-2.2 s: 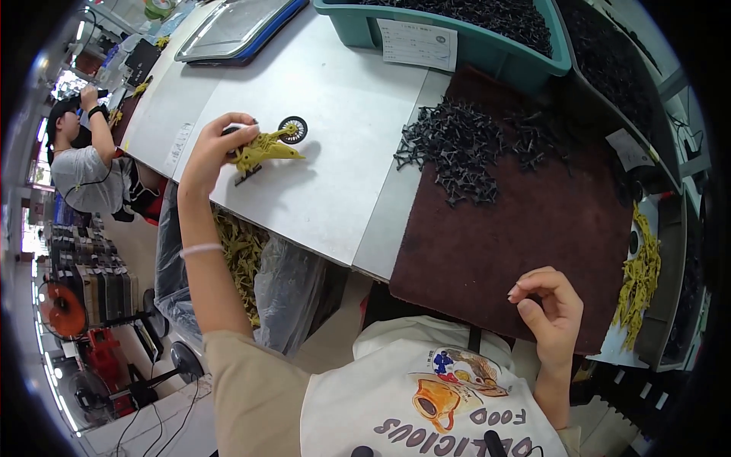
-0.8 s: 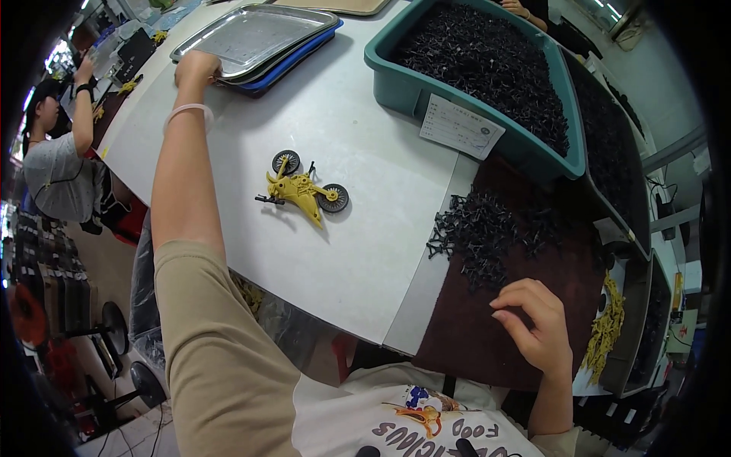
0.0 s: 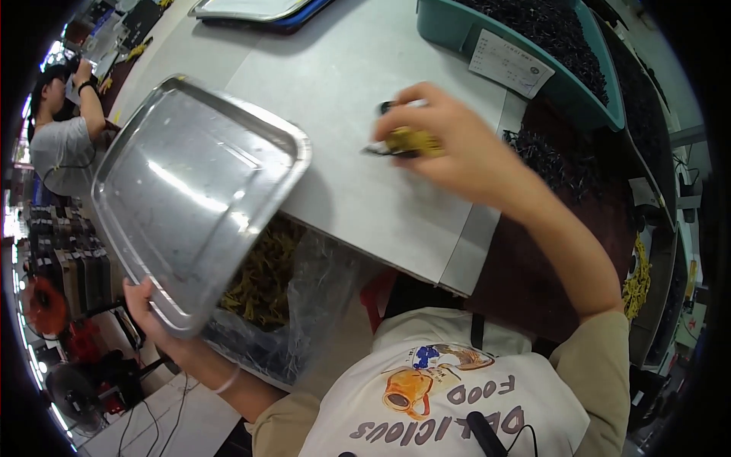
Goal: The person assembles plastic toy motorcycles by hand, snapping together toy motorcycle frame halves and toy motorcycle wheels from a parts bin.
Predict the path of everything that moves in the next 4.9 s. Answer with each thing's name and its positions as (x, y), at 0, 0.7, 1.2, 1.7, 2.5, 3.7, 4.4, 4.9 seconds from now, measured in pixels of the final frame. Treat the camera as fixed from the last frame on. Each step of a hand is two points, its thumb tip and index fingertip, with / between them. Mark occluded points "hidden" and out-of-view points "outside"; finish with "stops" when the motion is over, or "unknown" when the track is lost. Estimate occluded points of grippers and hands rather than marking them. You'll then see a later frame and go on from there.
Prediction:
assembled yellow toy motorcycle: (409, 139) (462, 121) (449, 109) stops
steel tray: (196, 194) (370, 152) stops
yellow motorcycle frame half: hidden hidden hidden hidden (487, 334) (523, 287) (517, 292) (525, 297)
left hand: (144, 276)/(143, 259) (240, 242)/(248, 239) (288, 272)/(276, 253) (303, 275)/(293, 263) (427, 368)/(438, 320) (251, 265)/(245, 257) (290, 285)/(274, 282) (277, 280)/(274, 279)
right hand: (400, 158)/(384, 137) (477, 136)/(452, 108) (457, 246)/(448, 201) (516, 273)/(508, 239) (490, 354)/(477, 346) (537, 299)/(532, 287) (535, 294)/(540, 261) (541, 300)/(555, 263)

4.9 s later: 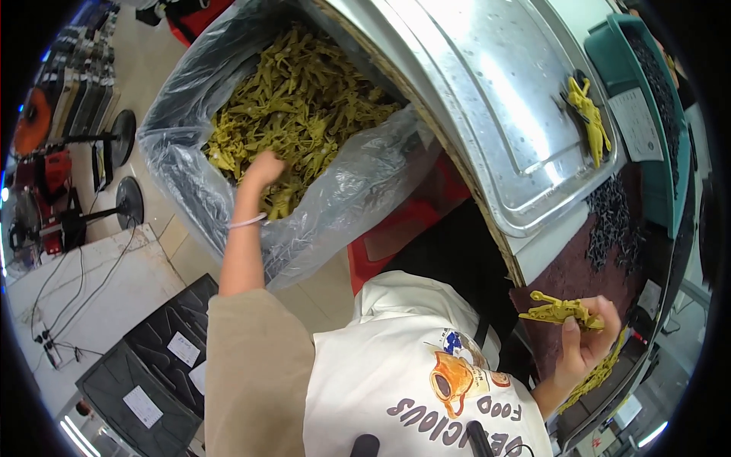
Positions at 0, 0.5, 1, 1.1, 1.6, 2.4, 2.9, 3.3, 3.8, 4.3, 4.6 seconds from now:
yellow motorcycle frame half: (562, 312) (576, 320) (586, 349) (599, 346) (602, 312) stops
yellow motorcycle frame half: hidden (216, 127) (548, 339) (559, 335) (586, 325) (589, 321) (589, 321) (589, 321) (589, 321) (583, 308) (572, 312)
black spoked toy wheel: hidden hidden hidden hidden (634, 328) (629, 316) (627, 344) (599, 347) (590, 341) (575, 338) (561, 341)
black spoked toy wheel: hidden hidden hidden hidden hidden (631, 251) (636, 258) (642, 265) (593, 283) (580, 301) (580, 294)
left hand: (285, 169)/(281, 166) (222, 133)/(215, 130) (532, 349)/(557, 316) (554, 342)/(567, 316) (584, 313)/(600, 304) (597, 263)/(606, 252) (639, 257)/(643, 255) (643, 277)/(649, 277) (593, 285)/(603, 290) (578, 298)/(593, 299) (574, 293)/(591, 292)
right hand: (567, 323)/(601, 296) (581, 329)/(625, 292) (592, 357)/(603, 338) (601, 355)/(607, 342) (607, 302)/(614, 286) (621, 316)/(631, 306) (616, 341)/(630, 330) (576, 351)/(599, 339) (570, 344)/(589, 333) (600, 314)/(608, 304) (594, 309)/(601, 304)

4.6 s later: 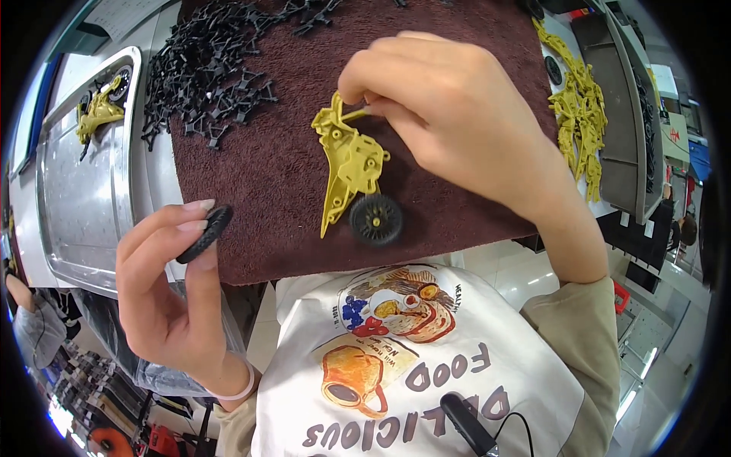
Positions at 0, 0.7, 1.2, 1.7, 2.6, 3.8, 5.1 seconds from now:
yellow motorcycle frame half: (351, 162) (329, 186) (322, 196) (333, 187) (348, 179) (326, 186) (349, 194)
black spoked toy wheel: (376, 219) (275, 220) (276, 242) hidden hidden (281, 214) hidden
black spoked toy wheel: (206, 234) (392, 220) (392, 211) (384, 222) (387, 213) (377, 219) (388, 218)
black toy handlebar: hidden hidden hidden hidden (344, 147) (358, 145) (374, 158)
left hand: (207, 241)/(189, 228) (381, 252)/(389, 229) (386, 243)/(391, 225) (294, 202)/(298, 167) (338, 209)/(317, 161) (204, 119)/(193, 98) (316, 196)/(306, 175)
right hand: (385, 103)/(364, 92) (442, 207)/(444, 198) (469, 192)/(471, 180) (398, 37)/(394, 18) (374, 138)/(374, 120) (253, 55)/(246, 36) (455, 184)/(454, 150)

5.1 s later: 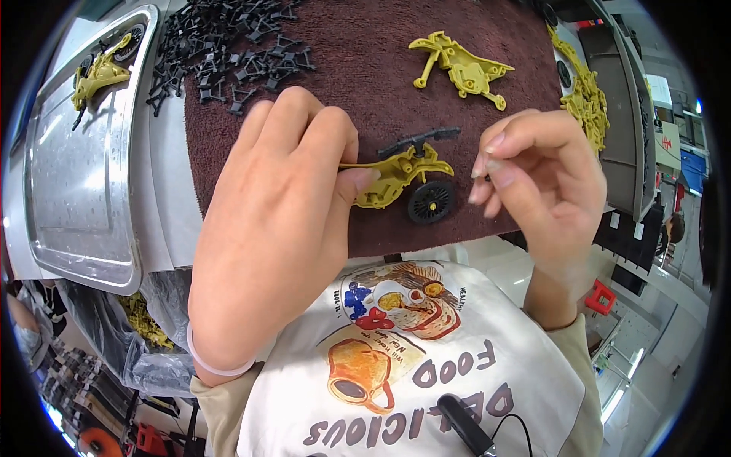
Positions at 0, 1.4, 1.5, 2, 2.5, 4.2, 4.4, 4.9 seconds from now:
yellow motorcycle frame half: (465, 69) (465, 69) (465, 69) (450, 58) (400, 132) (382, 152) (383, 153) (391, 173)
yellow motorcycle frame half: (388, 177) (406, 144) (386, 151) (384, 151) (375, 173) hidden hidden hidden
black spoked toy wheel: hidden (380, 244) (359, 239) (342, 217) (322, 189) (322, 189) (318, 188) hidden
black spoked toy wheel: (432, 203) (476, 136) (454, 142) (440, 175) (432, 178) (431, 190) (432, 191) hidden
black toy handlebar: (419, 141) (380, 78) (365, 85) (405, 101) (384, 107) (408, 103) (412, 102) (417, 117)
small black toy kickstand: (489, 169) (429, 185) (422, 187) (393, 198) hidden (397, 202) (397, 202) hidden
left hand: (347, 179)/(341, 153) (380, 151)/(361, 176) (359, 156)/(339, 183) (366, 152)/(346, 133) (380, 224)/(338, 97) (335, 197)/(337, 134) (338, 198)/(338, 135) (370, 208)/(347, 139)
right hand: (495, 173)/(503, 139) (429, 201)/(442, 202) (430, 206)/(435, 206) (474, 69)/(440, 17) (423, 118)/(406, 51) (404, 176)/(408, 131) (410, 170)/(422, 124) (424, 187)/(452, 149)

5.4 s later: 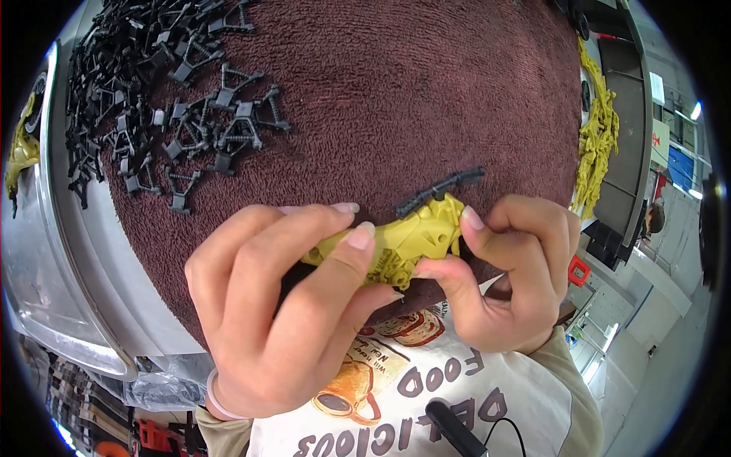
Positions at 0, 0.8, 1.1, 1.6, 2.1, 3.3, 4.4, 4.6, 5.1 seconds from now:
yellow motorcycle frame half: (400, 243) (411, 244) (424, 276) (392, 347) (406, 369) (461, 399) (446, 379) (447, 379) (456, 391)
yellow motorcycle frame half: hidden hidden (409, 246) (397, 306) (405, 329) (499, 345) (460, 327) (460, 326) (475, 349)
black spoked toy wheel: hidden hidden hidden hidden hidden (542, 430) (537, 397) (538, 397) (541, 422)
black toy handlebar: (440, 190) (433, 193) (448, 237) (501, 340) (518, 320) hidden hidden hidden hidden
small black toy kickstand: hidden hidden hidden hidden hidden (406, 388) (398, 357) (401, 357) (394, 385)
left hand: (389, 293)/(356, 235) (380, 294)/(360, 238) (374, 305)/(359, 276) (378, 369)/(325, 296) (408, 433)/(327, 325) (425, 367)/(416, 369) (398, 368)/(341, 354) (411, 377)/(344, 344) (415, 375)/(377, 364)
right hand: (414, 263)/(466, 229) (413, 271)/(457, 216) (415, 306)/(509, 236) (431, 374)/(543, 247) (448, 366)/(499, 271) (476, 391)/(478, 336) (438, 383)/(463, 306) (440, 384)/(464, 303) (412, 402)/(451, 336)

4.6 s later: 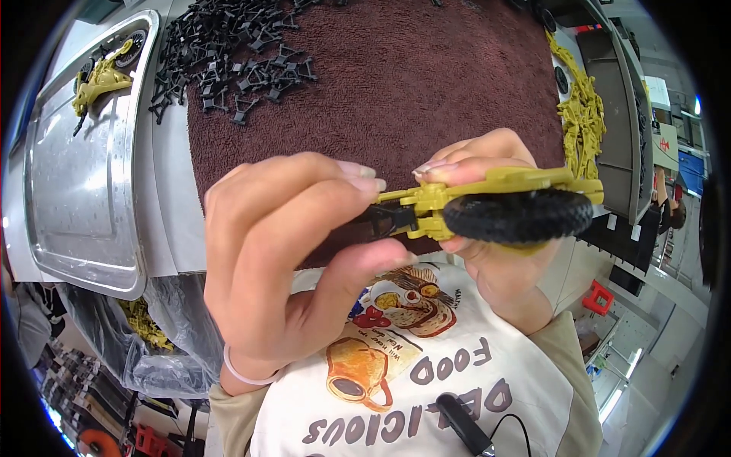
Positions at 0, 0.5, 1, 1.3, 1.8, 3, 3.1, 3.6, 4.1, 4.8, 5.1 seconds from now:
yellow motorcycle frame half: (431, 228) (447, 262) (441, 288) (439, 284) (471, 229) (401, 240) (396, 242) (399, 250) (438, 259) (405, 272) (380, 344)
yellow motorcycle frame half: (440, 195) (462, 230) (465, 260) (463, 259) (472, 199) (403, 205) (400, 208) (410, 222) (438, 221) (387, 217) (389, 260)
black spoked toy wheel: (517, 216) (545, 277) (527, 333) (520, 335) (567, 242) (499, 283) (490, 282) (485, 286) (486, 269) (486, 244) hidden
black spoked toy wheel: (348, 232) hidden hidden hidden (358, 198) (360, 122) (359, 125) (384, 149) (382, 189) (379, 247) (374, 305)
black toy handlebar: hidden hidden hidden hidden hidden (287, 226) (282, 226) (291, 233) (287, 253) (283, 284) hidden
small black toy kickstand: (391, 218) (388, 260) (382, 287) (383, 279) (434, 222) (474, 240) (465, 240) (469, 249) (459, 237) (476, 246) (475, 276)
left hand: (405, 259)/(341, 166) (410, 264)/(369, 217) (368, 262)/(399, 242) (373, 262)/(401, 239) (414, 265)/(325, 145) (397, 280)/(343, 160) (398, 277)/(341, 165) (417, 277)/(362, 176) (397, 280)/(335, 192) (414, 288)/(354, 199) (397, 290)/(368, 216)
right hand: (433, 267)/(441, 180) (409, 299)/(431, 196) (395, 311)/(433, 225) (399, 315)/(437, 224) (437, 271)/(464, 169) (479, 230)/(489, 220) (480, 226)/(488, 225) (469, 226)/(485, 248) (482, 327)/(477, 183) (458, 263)/(456, 215) (453, 284)/(467, 235)

